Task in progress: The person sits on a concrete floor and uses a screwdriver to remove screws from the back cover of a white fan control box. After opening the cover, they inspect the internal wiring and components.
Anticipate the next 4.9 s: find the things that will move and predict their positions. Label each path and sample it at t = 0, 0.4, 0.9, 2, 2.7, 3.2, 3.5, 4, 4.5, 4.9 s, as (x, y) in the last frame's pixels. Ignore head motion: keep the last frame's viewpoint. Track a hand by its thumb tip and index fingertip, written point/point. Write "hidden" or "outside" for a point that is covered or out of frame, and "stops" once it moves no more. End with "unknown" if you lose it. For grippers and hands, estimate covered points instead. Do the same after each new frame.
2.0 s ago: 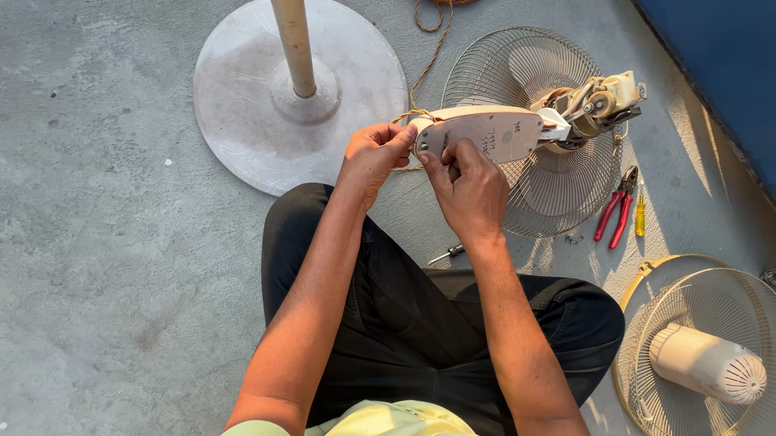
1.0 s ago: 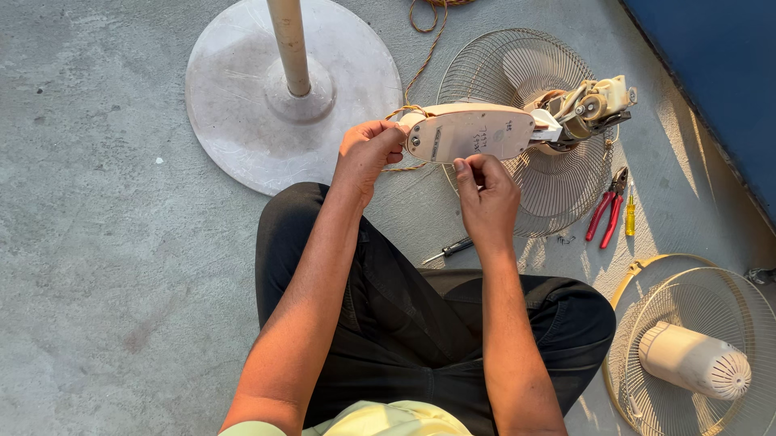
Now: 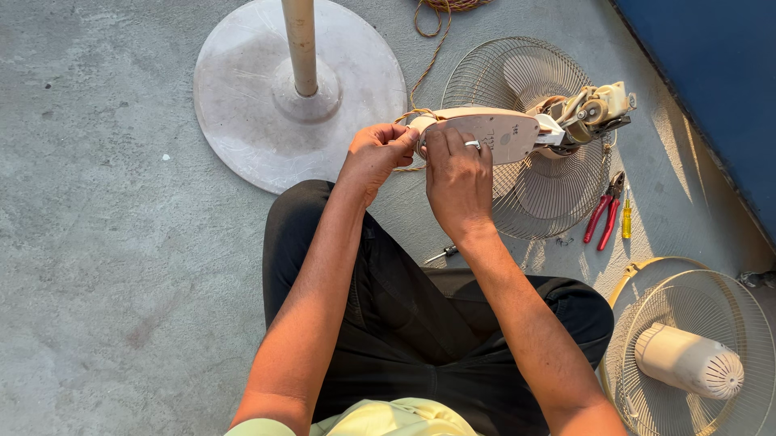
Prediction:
white fan control box with attached motor and grille: (481, 136) (486, 138) (485, 137) (486, 141) (488, 142) (494, 141) (492, 141) (491, 140) (494, 147) (486, 140)
left hand: (416, 131)/(418, 141) (421, 133)/(421, 142) (421, 133)/(423, 141) (424, 137)/(425, 146) (425, 136)/(426, 143) (430, 133)/(431, 140) (431, 135)/(432, 146) (431, 135)/(432, 145) (434, 138)/(434, 147) (419, 134)/(423, 137)
right hand: (427, 151)/(431, 133) (422, 136)/(438, 154) (423, 139)/(439, 151) (429, 141)/(439, 150) (428, 146)/(441, 154) (434, 144)/(445, 150) (434, 158)/(441, 151) (438, 137)/(441, 159) (438, 156)/(448, 151) (457, 249)/(450, 234)

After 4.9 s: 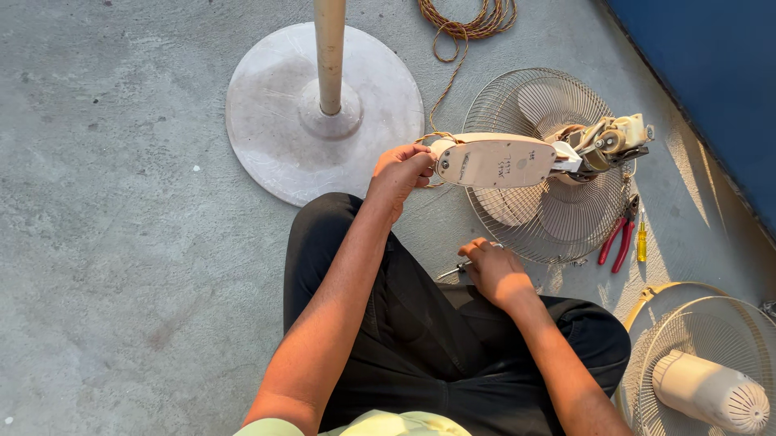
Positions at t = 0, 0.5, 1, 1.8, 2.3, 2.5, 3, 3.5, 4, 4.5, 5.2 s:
black-handled screwdriver: (464, 266) (460, 263) (516, 194) (478, 178) (477, 177) (476, 177) (476, 177) (474, 178) (474, 174) (474, 173) (482, 167)
right hand: (469, 266)/(462, 251) (466, 275)/(464, 257) (523, 210)/(536, 196) (468, 194)/(485, 181) (469, 193)/(485, 181) (468, 192)/(484, 182) (468, 193)/(484, 183) (466, 195)/(483, 183) (472, 183)/(484, 175) (477, 179)/(485, 178) (485, 188)/(493, 175)

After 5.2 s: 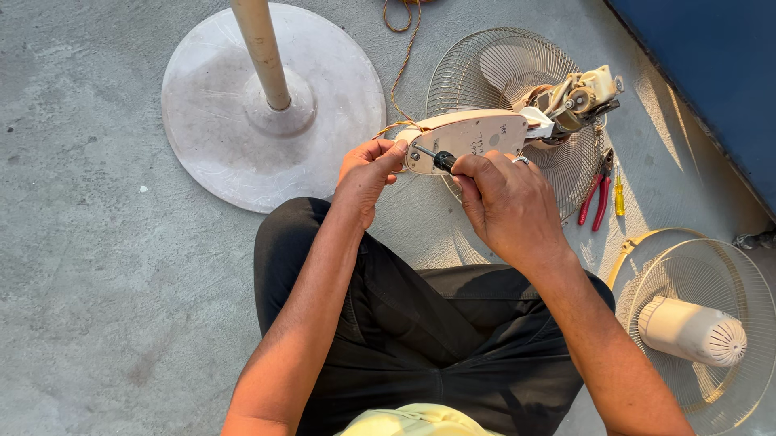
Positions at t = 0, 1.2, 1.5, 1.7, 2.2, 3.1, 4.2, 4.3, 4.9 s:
white fan control box with attached motor and grille: (467, 140) (472, 146) (474, 147) (475, 149) (474, 151) (519, 185) (528, 186) stops
black-handled screwdriver: (447, 162) (454, 165) (451, 167) (454, 166) (460, 179) (524, 240) (531, 237) (531, 237) (513, 237)
left hand: (405, 142)/(409, 154) (410, 151)/(412, 160) (410, 150)/(412, 161) (411, 151)/(412, 163) (421, 168)/(412, 166) (465, 220)/(459, 212) (474, 233)/(477, 225) (473, 232)/(477, 223) (476, 237)/(470, 228)
right hand: (456, 180)/(462, 166) (454, 170)/(471, 146) (453, 187)/(453, 169) (457, 190)/(457, 164) (458, 190)/(478, 185) (492, 238)/(500, 225) (502, 234)/(510, 226) (500, 235)/(510, 225) (492, 233)/(505, 225)

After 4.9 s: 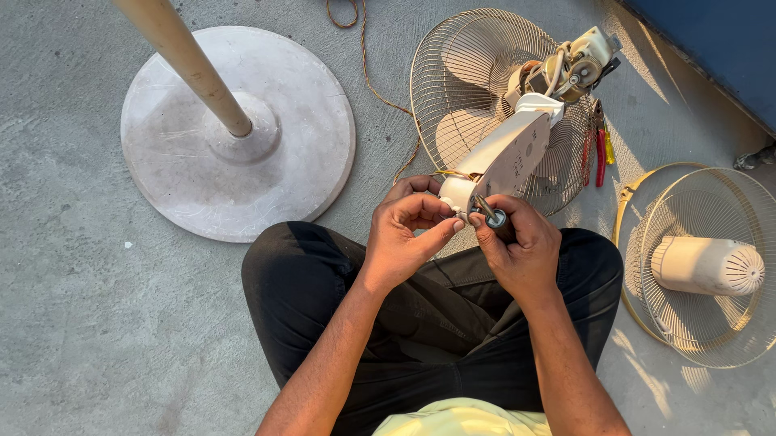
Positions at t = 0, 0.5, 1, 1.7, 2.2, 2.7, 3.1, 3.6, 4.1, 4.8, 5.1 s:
white fan control box with attached motor and grille: (502, 162) (500, 176) (488, 177) (484, 172) (482, 171) (488, 170) (490, 168) (504, 188) (538, 232) (554, 241) (555, 234)
black-handled screwdriver: (496, 218) (472, 227) (525, 248) (505, 245) (500, 242) (478, 221) (478, 217) (477, 215) (512, 229) (498, 245) (487, 236)
left hand: (456, 224)/(450, 215) (469, 236)/(459, 158) (472, 233)/(452, 166) (474, 231)/(445, 160) (472, 231)/(443, 161) (457, 220)/(433, 151) (457, 220)/(441, 147) (462, 213)/(466, 195) (455, 202)/(462, 195) (449, 212)/(436, 143) (442, 207)/(433, 142)
right hand: (473, 217)/(486, 206) (460, 235)/(469, 217) (524, 262)/(529, 234) (501, 258)/(510, 228) (495, 255)/(506, 227) (471, 238)/(504, 234) (475, 238)/(505, 224) (475, 237)/(501, 225) (501, 229)/(509, 205) (574, 245)/(526, 227) (526, 225)/(509, 199)

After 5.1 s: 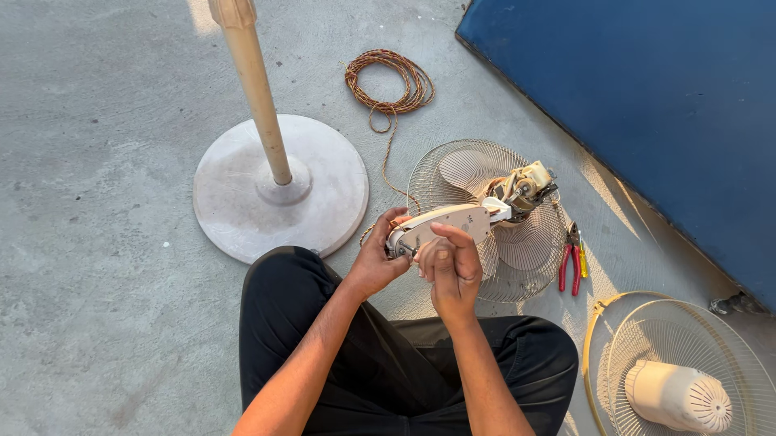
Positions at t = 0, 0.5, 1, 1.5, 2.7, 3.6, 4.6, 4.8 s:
white fan control box with attached motor and grille: (443, 229) (442, 229) (451, 232) (436, 198) (416, 205) (416, 205) (438, 238) (428, 266)
black-handled screwdriver: (420, 256) (418, 252) (429, 256) (445, 292) (454, 292) (443, 274) (437, 286) (449, 295)
fan stand with round white base and pole: (283, 183) (283, 183) (283, 183) (283, 183) (223, 193) (100, 288) stops
left hand: (408, 259)/(405, 208) (400, 255)/(415, 245) (410, 259)/(401, 211) (383, 206)/(359, 174) (182, 147)/(132, 141) (326, 230)/(301, 210) (405, 279)/(400, 265) (363, 288)/(407, 296)
right hand: (447, 247)/(437, 230) (443, 238)/(434, 235) (485, 251)/(473, 243) (434, 236)/(437, 225) (444, 236)/(443, 227) (462, 226)/(450, 231) (441, 238)/(439, 243) (433, 264)/(434, 262)

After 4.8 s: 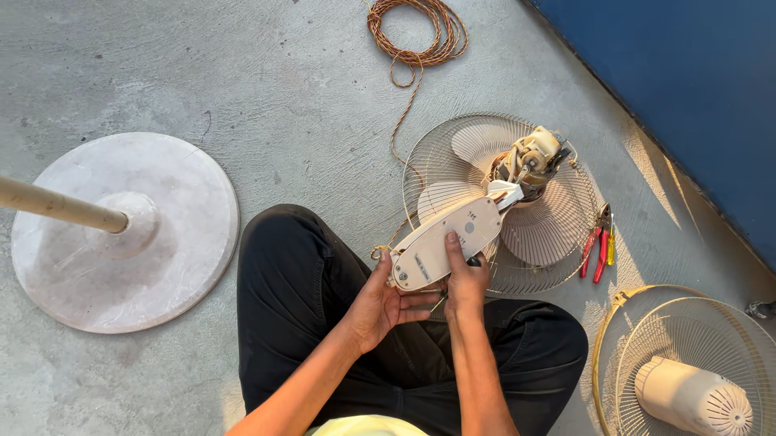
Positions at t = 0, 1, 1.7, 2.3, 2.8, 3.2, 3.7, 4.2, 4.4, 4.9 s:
white fan control box with attached motor and grille: (446, 242) (376, 303) (376, 296) (370, 296) (382, 297) (374, 300) (370, 304) (350, 252) (348, 232) (345, 228)
black-handled screwdriver: (467, 269) (460, 350) (417, 364) (409, 365) (408, 366) (389, 380) (380, 371) (370, 288) (367, 268) (369, 264)
left hand: (379, 253)/(423, 266) (361, 303)/(407, 330) (364, 298)/(411, 323) (365, 300)/(414, 324) (368, 305)/(410, 333) (365, 307)/(410, 333) (365, 307)/(409, 331) (355, 240)/(391, 278) (353, 220)/(387, 259) (353, 222)/(388, 258)
right hand: (453, 236)/(455, 234) (477, 351)/(477, 312) (426, 380)/(452, 355) (419, 381)/(447, 356) (403, 394)/(425, 351) (381, 408)/(400, 366) (385, 378)/(395, 368) (391, 280)/(388, 276) (379, 258)/(386, 257) (381, 256)/(394, 254)

